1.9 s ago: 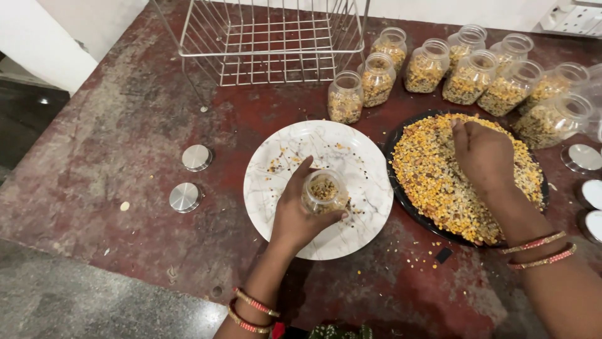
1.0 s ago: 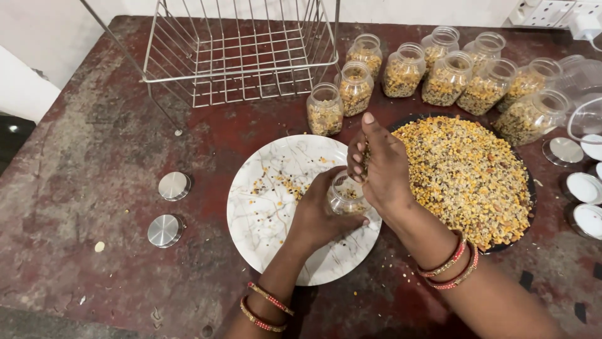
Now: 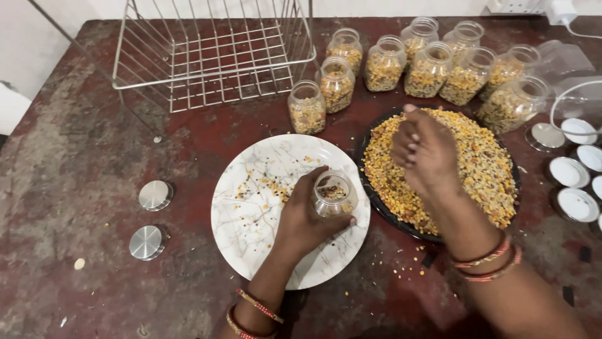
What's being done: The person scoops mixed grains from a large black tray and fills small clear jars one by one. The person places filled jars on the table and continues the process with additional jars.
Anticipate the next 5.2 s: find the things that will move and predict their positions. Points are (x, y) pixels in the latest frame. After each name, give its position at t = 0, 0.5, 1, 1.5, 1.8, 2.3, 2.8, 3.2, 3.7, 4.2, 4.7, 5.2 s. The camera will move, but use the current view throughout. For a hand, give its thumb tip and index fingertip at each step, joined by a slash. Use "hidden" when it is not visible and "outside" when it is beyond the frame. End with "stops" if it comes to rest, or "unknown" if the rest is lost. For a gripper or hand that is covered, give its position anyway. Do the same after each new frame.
right hand: (410, 112)/(423, 143) (407, 162)/(416, 148) (415, 139)/(429, 154) (466, 97)/(462, 129) (392, 105)/(393, 141) (349, 123)/(347, 156) (364, 123)/(367, 152) (427, 143)/(437, 151) (430, 149)/(441, 146) (460, 113)/(457, 145) (417, 98)/(415, 134) (355, 122)/(351, 154)

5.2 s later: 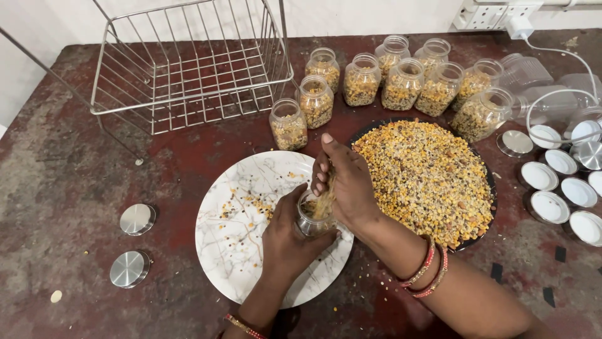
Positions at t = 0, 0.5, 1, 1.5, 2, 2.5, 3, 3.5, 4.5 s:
right hand: (330, 139)/(328, 170) (327, 142)/(338, 169) (403, 159)/(410, 158) (397, 165)/(405, 163) (424, 131)/(419, 156) (389, 115)/(385, 145) (333, 137)/(329, 167) (324, 149)/(332, 179) (384, 170)/(393, 166)

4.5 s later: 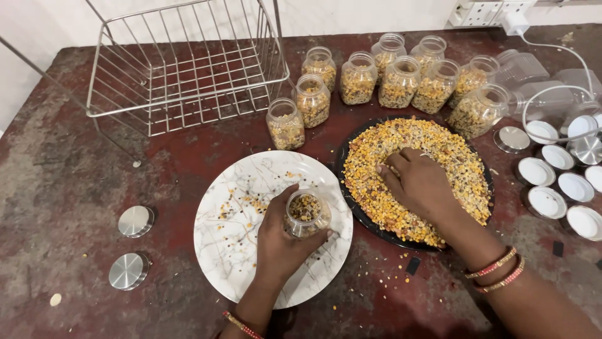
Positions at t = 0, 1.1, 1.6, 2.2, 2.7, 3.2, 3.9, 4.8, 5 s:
small clear jar: (308, 214) (313, 215) (313, 215) (305, 211) (297, 193) (344, 90) (341, 107) stops
small clear jar: (539, 102) (539, 102) (539, 102) (539, 102) (539, 102) (539, 102) (543, 97) (550, 127) (495, 170)
left hand: (329, 232)/(295, 188) (331, 236)/(297, 189) (329, 237)/(295, 190) (325, 234)/(295, 189) (324, 212)/(293, 174) (370, 101)/(341, 66) (407, 117)/(387, 81) (433, 215)/(419, 193) (477, 259)/(435, 192)
right hand: (381, 170)/(390, 166) (333, 129)/(341, 159) (312, 155)/(312, 180) (364, 143)/(371, 166) (420, 180)/(418, 170) (436, 172)/(440, 160) (534, 118)/(548, 79) (538, 149)/(588, 113) (496, 204)/(524, 147)

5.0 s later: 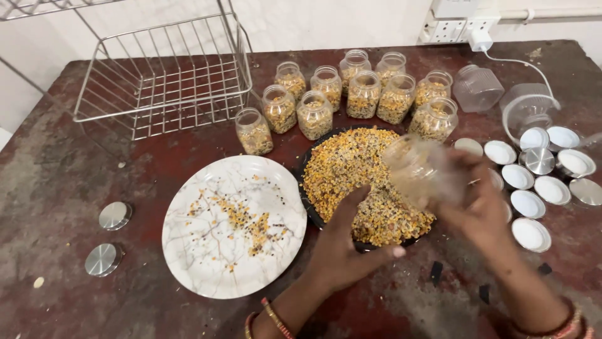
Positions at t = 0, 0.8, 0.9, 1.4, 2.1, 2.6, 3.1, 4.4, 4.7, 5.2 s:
small clear jar: (423, 172) (329, 207) (331, 206) (331, 200) (348, 180) (354, 176) (355, 176) (339, 172) (346, 177) (348, 178)
left hand: (396, 250)/(365, 190) (339, 228)/(315, 194) (341, 228)/(317, 194) (343, 221)/(318, 191) (363, 200)/(329, 169) (366, 198)/(329, 163) (369, 199)/(335, 167) (353, 190)/(319, 161) (358, 198)/(325, 165) (360, 201)/(326, 163)
right hand: (424, 203)/(449, 152) (402, 185)/(430, 164) (394, 182)/(424, 161) (365, 163)/(371, 161) (398, 103)/(395, 130) (395, 89)/(391, 118) (391, 96)/(398, 132) (386, 122)/(385, 146) (407, 93)/(397, 123) (389, 102)/(384, 125)

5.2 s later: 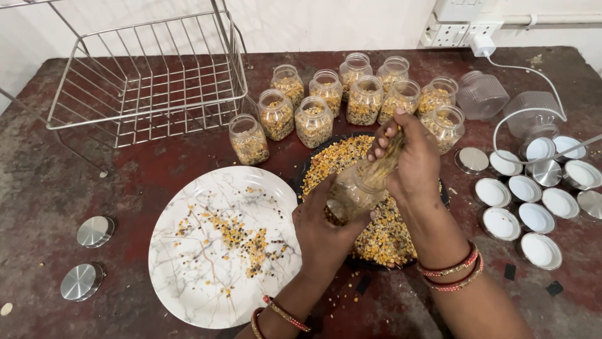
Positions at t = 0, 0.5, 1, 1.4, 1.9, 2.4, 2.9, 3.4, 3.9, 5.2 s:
small clear jar: (357, 191) (354, 188) (343, 179) (342, 179) (349, 188) (358, 193) (359, 194) (344, 180) (335, 175) (355, 189)
left hand: (369, 216)/(332, 174) (371, 211)/(334, 175) (359, 201)/(323, 170) (357, 201)/(322, 169) (367, 208)/(329, 173) (372, 216)/(335, 178) (374, 218)/(336, 177) (359, 204)/(328, 173) (347, 195)/(318, 168) (368, 212)/(331, 174)
right hand: (402, 112)/(397, 136) (422, 113)/(419, 149) (368, 180)/(371, 161) (365, 182)/(367, 175) (409, 123)/(410, 150) (413, 104)/(402, 135) (402, 113)/(397, 146) (414, 121)/(414, 149) (359, 202)/(358, 176) (401, 107)/(395, 133)

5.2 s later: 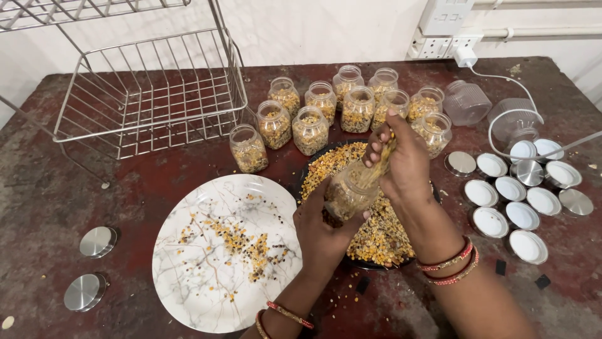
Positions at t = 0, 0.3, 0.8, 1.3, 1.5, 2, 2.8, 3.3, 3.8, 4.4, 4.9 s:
small clear jar: (352, 191) (352, 191) (341, 182) (337, 181) (338, 182) (355, 192) (359, 193) (351, 185) (344, 182) (353, 186) (367, 192)
left hand: (365, 213)/(328, 178) (366, 213)/(330, 179) (349, 201)/(324, 173) (349, 199)/(318, 174) (351, 200)/(322, 173) (367, 213)/(336, 179) (373, 215)/(336, 180) (359, 207)/(335, 175) (355, 203)/(328, 173) (364, 207)/(331, 174) (380, 214)/(342, 178)
right hand: (391, 113)/(387, 138) (387, 117)/(388, 143) (372, 163)/(368, 173) (358, 200)/(358, 187) (360, 178)/(360, 184) (412, 112)/(410, 140) (398, 110)/(399, 141) (380, 154)/(374, 166) (368, 181)/(367, 171) (387, 135)/(388, 160) (426, 110)/(413, 138)

